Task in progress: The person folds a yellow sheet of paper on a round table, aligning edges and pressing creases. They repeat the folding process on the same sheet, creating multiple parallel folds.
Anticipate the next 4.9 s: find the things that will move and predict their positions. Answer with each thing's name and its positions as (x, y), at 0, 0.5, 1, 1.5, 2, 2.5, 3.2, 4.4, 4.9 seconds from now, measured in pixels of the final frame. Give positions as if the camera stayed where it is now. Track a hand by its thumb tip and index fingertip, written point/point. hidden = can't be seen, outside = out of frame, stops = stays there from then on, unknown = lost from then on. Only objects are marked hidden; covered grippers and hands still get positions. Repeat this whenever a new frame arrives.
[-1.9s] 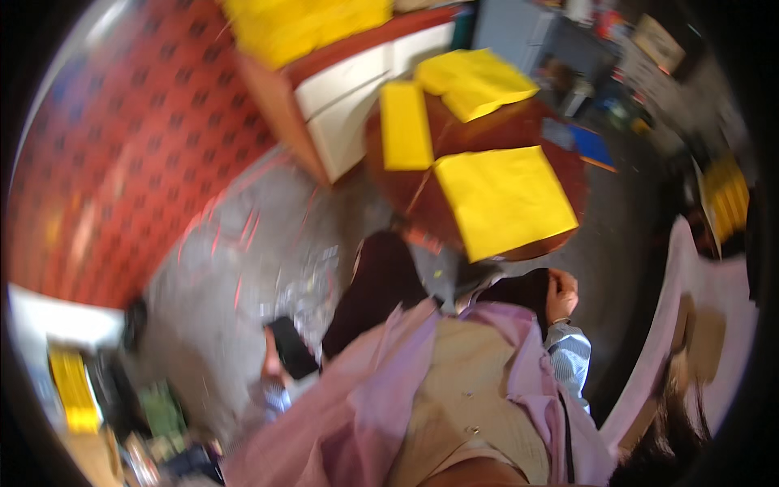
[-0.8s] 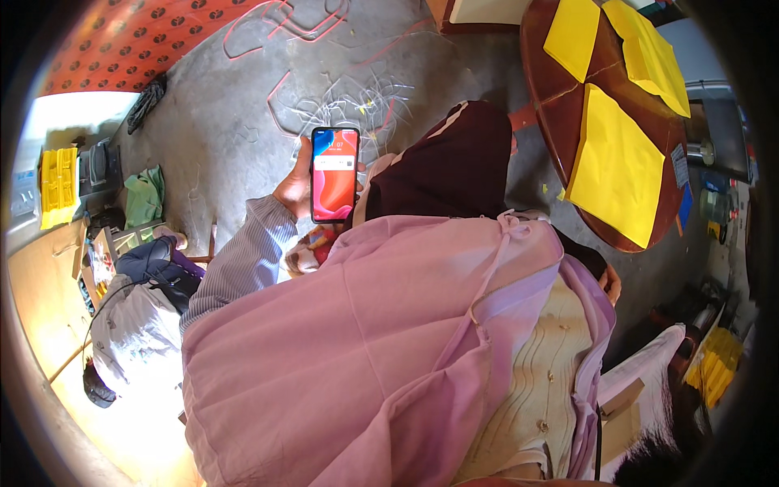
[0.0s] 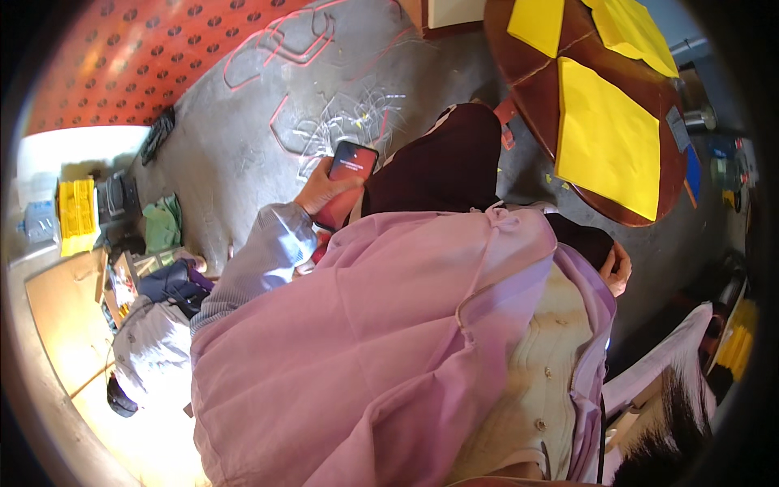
left hand: (359, 177)/(348, 163) (335, 228)/(337, 202) (329, 246)/(348, 210) (381, 204)/(380, 179) (370, 230)/(393, 188) (390, 200)/(407, 176) outside unknown
right hand: (614, 251)/(616, 243) (606, 248)/(609, 241) (603, 248)/(609, 244) (603, 247)/(609, 242) (602, 245)/(606, 239) (601, 243)/(607, 238) (590, 248)/(596, 242) unknown

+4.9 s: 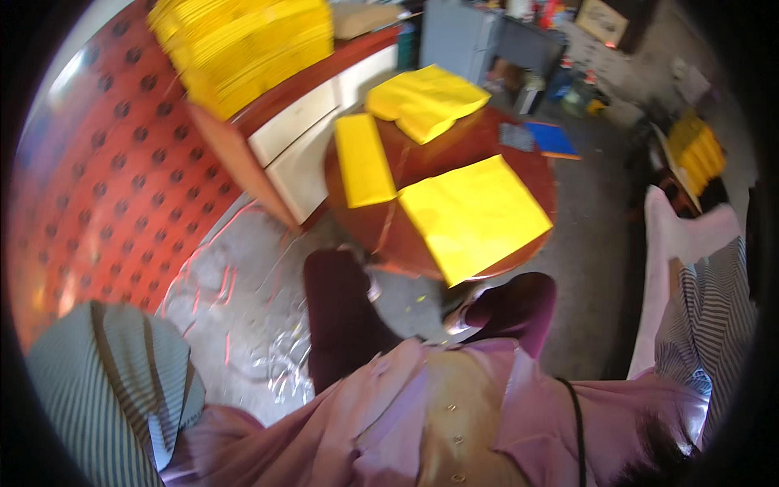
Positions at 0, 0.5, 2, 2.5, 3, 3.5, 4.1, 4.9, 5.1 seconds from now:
wide flat stack of yellow paper sheets: (475, 217) (475, 217) (468, 209) (473, 204) (471, 195) (470, 201) (468, 202) (486, 212) (488, 210)

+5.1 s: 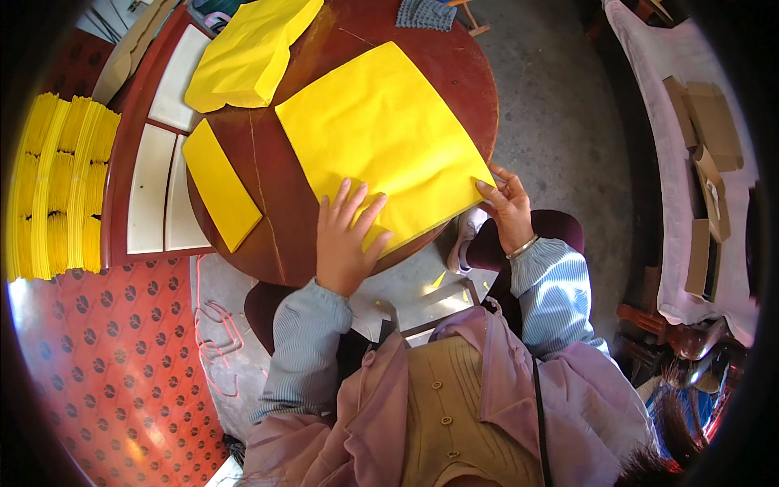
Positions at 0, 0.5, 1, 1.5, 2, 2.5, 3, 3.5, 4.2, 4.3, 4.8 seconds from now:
wide flat stack of yellow paper sheets: (385, 144) (386, 141) (386, 145) (389, 142) (388, 145) (376, 143) (308, 179) (326, 132) (383, 153) (384, 153) (383, 145)
left hand: (385, 230)/(380, 197) (396, 229)/(396, 197) (442, 223)/(432, 184) (411, 226)/(400, 192) (459, 214)/(443, 167) (414, 208)/(412, 173) (210, 234)/(203, 202) (161, 160)/(186, 134) (287, 148)/(299, 144) (295, 162)/(297, 158) (299, 172)/(269, 161)
right hand: (480, 182)/(488, 167) (480, 184)/(483, 176) (473, 176)/(477, 177) (467, 171)/(475, 179) (469, 175)/(470, 171) (441, 212)/(442, 181) (433, 142)/(446, 91) (494, 120)/(472, 90) (454, 83)/(454, 82) (453, 81)/(455, 78) (479, 98)/(479, 96)

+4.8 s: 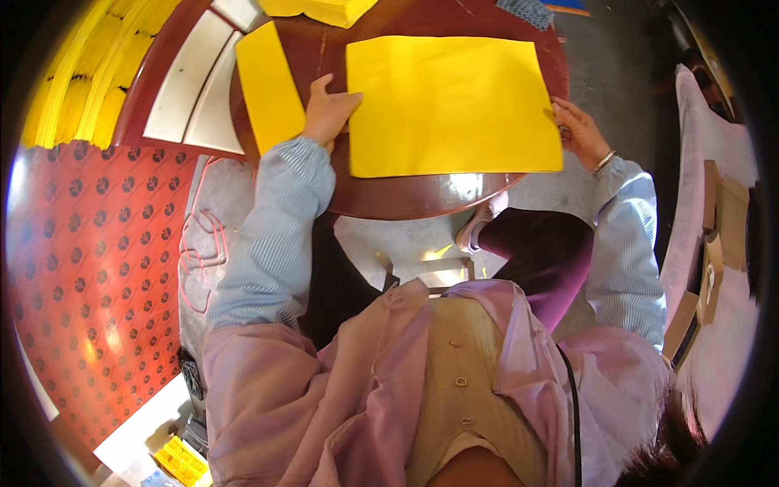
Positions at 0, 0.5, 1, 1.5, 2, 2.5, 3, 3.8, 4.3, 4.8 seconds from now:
left hand: (361, 99)/(330, 81) (357, 107)/(341, 72) (437, 110)/(421, 68) (450, 113)/(428, 71) (445, 120)/(421, 76) (433, 113)/(416, 69) (444, 108)/(443, 80) (470, 169)/(485, 161) (480, 176)/(487, 162) (476, 166)/(478, 156)
right hand: (553, 100)/(548, 98) (537, 140)/(543, 119) (495, 184)/(517, 155) (514, 187)/(531, 152) (530, 19)/(532, 10) (532, 20)/(538, 12) (514, 189)/(511, 176) (506, 186)/(504, 176) (503, 178)/(506, 167) (502, 180)/(502, 170)

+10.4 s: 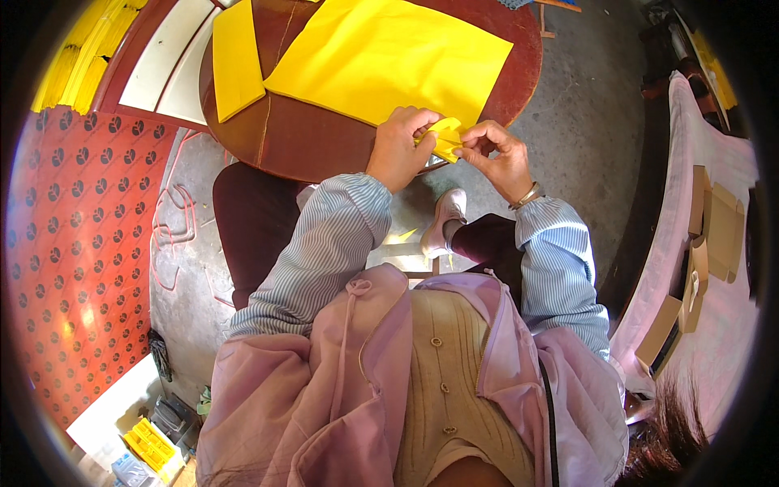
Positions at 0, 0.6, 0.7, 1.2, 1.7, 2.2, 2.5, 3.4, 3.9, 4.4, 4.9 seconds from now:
left hand: (432, 136)/(434, 119) (431, 133)/(432, 118) (431, 132)/(432, 117) (431, 133)/(433, 117) (430, 133)/(432, 117) (433, 139)/(440, 120) (430, 139)/(441, 120) (448, 149)/(442, 138) (427, 158)/(430, 146) (420, 149)/(417, 143) (419, 138)/(414, 133)
right hand: (458, 151)/(462, 138) (461, 155)/(470, 144) (461, 154)/(469, 144) (461, 152)/(462, 141) (460, 152)/(458, 142) (458, 149)/(458, 139) (457, 149)/(458, 141) (461, 145)/(457, 121) outside (500, 40)/(505, 30) (443, 164)/(434, 149)

